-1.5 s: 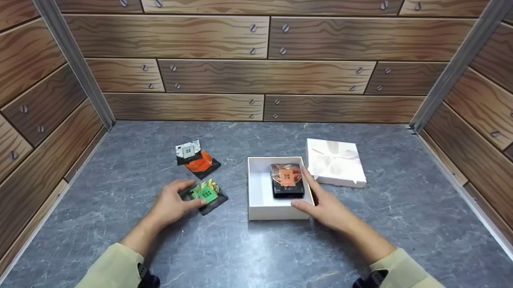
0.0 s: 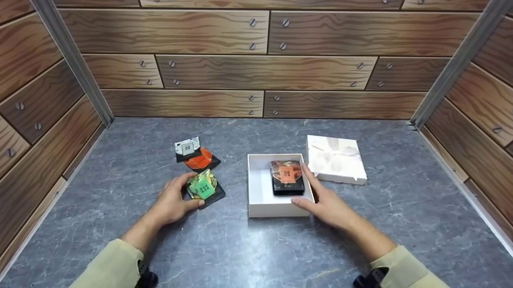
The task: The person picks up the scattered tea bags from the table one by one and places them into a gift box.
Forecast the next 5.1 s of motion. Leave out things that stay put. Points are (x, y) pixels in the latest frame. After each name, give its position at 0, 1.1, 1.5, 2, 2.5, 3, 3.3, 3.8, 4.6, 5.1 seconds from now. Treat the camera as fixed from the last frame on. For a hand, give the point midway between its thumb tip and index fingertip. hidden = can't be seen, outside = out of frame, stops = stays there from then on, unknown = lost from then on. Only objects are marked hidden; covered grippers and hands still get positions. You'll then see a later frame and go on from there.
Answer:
green and black tea bag: (205, 190) (199, 181) (204, 172) (229, 153) (256, 151) (280, 164) (286, 170) (290, 172) stops
left hand: (210, 190) (201, 178) (206, 171) (228, 152) (257, 151) (281, 161) (287, 164) (291, 168) stops

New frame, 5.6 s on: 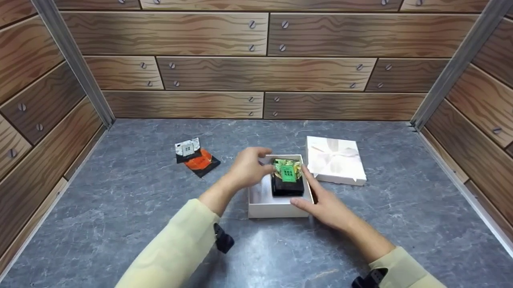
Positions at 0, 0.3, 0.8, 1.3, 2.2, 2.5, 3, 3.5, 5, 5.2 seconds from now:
bright orange and black tea bag: (202, 162) (202, 162) (202, 162) (202, 162) (201, 164) (202, 168) (201, 169) (206, 168) (259, 154) (269, 158)
left hand: (280, 162) (248, 145) (202, 153) (199, 163) (205, 168) (204, 170) (208, 172) (210, 172) (259, 155) (269, 158)

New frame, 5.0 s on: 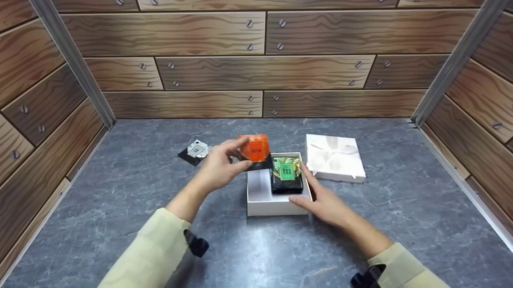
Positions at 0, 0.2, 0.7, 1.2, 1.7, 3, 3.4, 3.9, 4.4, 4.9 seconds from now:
bright orange and black tea bag: (256, 152) (266, 155) (279, 161) (285, 167) stops
left hand: (257, 154) (267, 156) (282, 161) (291, 167) (293, 172) (289, 170) (251, 140) (203, 146) (198, 153) (200, 152)

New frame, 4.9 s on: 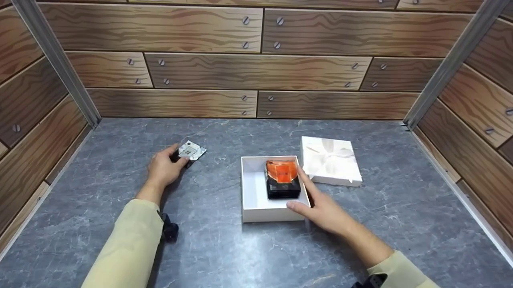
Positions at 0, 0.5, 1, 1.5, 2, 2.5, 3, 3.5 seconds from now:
white and black tea bag: (188, 153) (190, 155) (191, 157) (193, 163) (192, 166) (229, 151) (275, 168) (283, 173)
left hand: (191, 154) (194, 156) (195, 161) (196, 167) (196, 165) (232, 155) (278, 171) (280, 183)

